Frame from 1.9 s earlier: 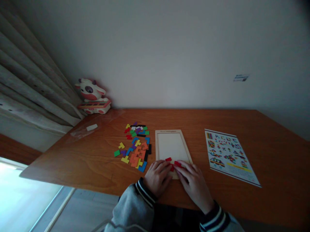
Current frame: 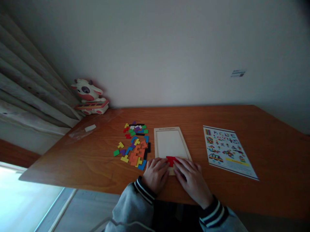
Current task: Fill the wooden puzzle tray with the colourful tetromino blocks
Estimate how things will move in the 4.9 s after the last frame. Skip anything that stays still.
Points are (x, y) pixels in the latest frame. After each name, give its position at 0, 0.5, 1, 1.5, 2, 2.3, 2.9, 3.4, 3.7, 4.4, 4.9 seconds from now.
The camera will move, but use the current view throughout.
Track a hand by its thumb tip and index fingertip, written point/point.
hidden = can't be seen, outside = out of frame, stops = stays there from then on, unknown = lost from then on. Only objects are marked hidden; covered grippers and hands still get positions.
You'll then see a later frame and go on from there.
left hand: (168, 171)/(171, 164) (168, 172)/(171, 163) (168, 172)/(171, 162) (170, 172)/(173, 164) (169, 171)/(172, 163) (157, 165)/(161, 159) (136, 160)/(137, 154) (136, 161)/(139, 158) (136, 161)/(139, 158) (136, 162)/(136, 156) (132, 162)/(134, 155)
right hand: (177, 170)/(173, 163) (177, 171)/(171, 163) (177, 170)/(172, 163) (177, 171)/(172, 162) (177, 171)/(174, 161) (177, 171)/(179, 160) (180, 170)/(179, 161) (180, 170)/(178, 162) (178, 171)/(176, 165) stops

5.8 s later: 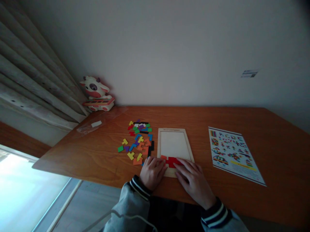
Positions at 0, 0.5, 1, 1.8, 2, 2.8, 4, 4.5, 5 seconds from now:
left hand: (166, 166)/(167, 163) (167, 170)/(169, 167) (169, 172)/(171, 167) (170, 173)/(171, 168) (169, 172)/(170, 167) (139, 163)/(139, 157) (152, 157)/(149, 152) (148, 158)/(151, 155) (144, 158)/(146, 158)
right hand: (177, 173)/(173, 165) (177, 174)/(172, 164) (177, 174)/(172, 164) (179, 172)/(173, 163) (179, 173)/(172, 164) (178, 174)/(172, 167) (180, 173)/(176, 164) (157, 150)/(155, 144) (150, 146)/(151, 141)

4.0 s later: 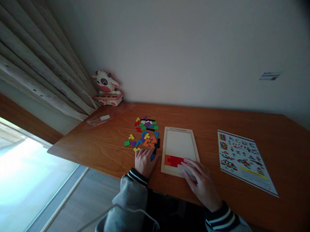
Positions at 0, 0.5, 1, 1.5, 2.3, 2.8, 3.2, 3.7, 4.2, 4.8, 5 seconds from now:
black bar block: (155, 150) (157, 147) (154, 150) (156, 154) (165, 162) (176, 169) (173, 168) (173, 168) (172, 169) stops
black bar block: (158, 143) (161, 143) (156, 142) (154, 145) (151, 150) (191, 167) (189, 172) stops
left hand: (158, 153)/(155, 149) (154, 154)/(157, 151) (150, 154)/(152, 154) (152, 156)/(154, 155) (160, 164)/(164, 164) (167, 174)/(175, 172) (165, 174)/(173, 172) (165, 174)/(174, 171) (166, 174)/(174, 172) (139, 147)/(139, 142) (135, 142)/(138, 138)
right hand: (185, 172)/(182, 163) (164, 147)/(162, 141) (156, 143)/(157, 138) unknown

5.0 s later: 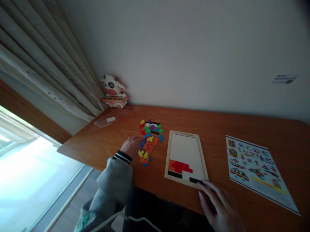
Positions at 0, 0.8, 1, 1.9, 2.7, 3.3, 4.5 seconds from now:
green square block: hidden (133, 148) (142, 152) (186, 175) stops
left hand: (139, 145)/(142, 140) (135, 149)/(134, 146) (145, 154)/(145, 150) (180, 179)/(182, 172) (180, 179)/(183, 175) (180, 179)/(182, 174) (183, 183)/(182, 176)
right hand: (201, 198)/(198, 184) (202, 196)/(200, 183) (202, 196)/(199, 185) (195, 183)/(186, 173) (188, 184)/(183, 179) (188, 184)/(185, 169) (187, 185)/(187, 168)

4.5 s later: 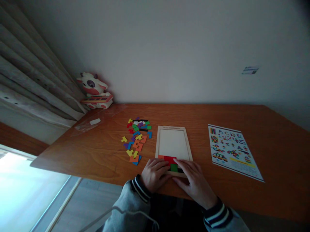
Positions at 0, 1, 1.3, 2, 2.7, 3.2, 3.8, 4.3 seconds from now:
orange U-shaped block: (134, 159) (143, 162) (172, 172) (177, 178) (181, 161) stops
left hand: (172, 175)/(171, 168) (145, 162)/(145, 157) (172, 181)/(175, 172) (171, 178)/(177, 173) (174, 176)/(175, 169) (178, 182)/(180, 169) stops
right hand: (176, 176)/(175, 160) (180, 174)/(177, 164) (177, 179)/(176, 170) (181, 180)/(183, 170) (183, 161)/(181, 156) (184, 178)/(182, 167) (181, 179)/(178, 167) (181, 179)/(178, 169)

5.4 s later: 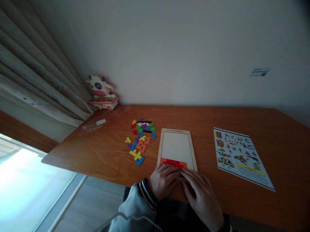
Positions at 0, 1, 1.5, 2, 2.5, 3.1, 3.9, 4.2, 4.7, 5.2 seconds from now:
left hand: (181, 181)/(182, 173) (146, 159)/(145, 151) (145, 155)/(143, 145) (144, 154)/(147, 147) (142, 154)/(149, 148) (148, 151)/(149, 146) (151, 150)/(149, 143) (139, 135)/(139, 131) (139, 133)/(139, 130) (138, 135)/(140, 132)
right hand: (185, 184)/(181, 173) (181, 178)/(194, 162) (178, 179)/(193, 161) (182, 171)/(191, 148) (188, 156)/(191, 142) (186, 154)/(188, 143) (169, 162)/(167, 161) (171, 159)/(170, 158) (182, 153)/(182, 151) (184, 152)/(183, 150)

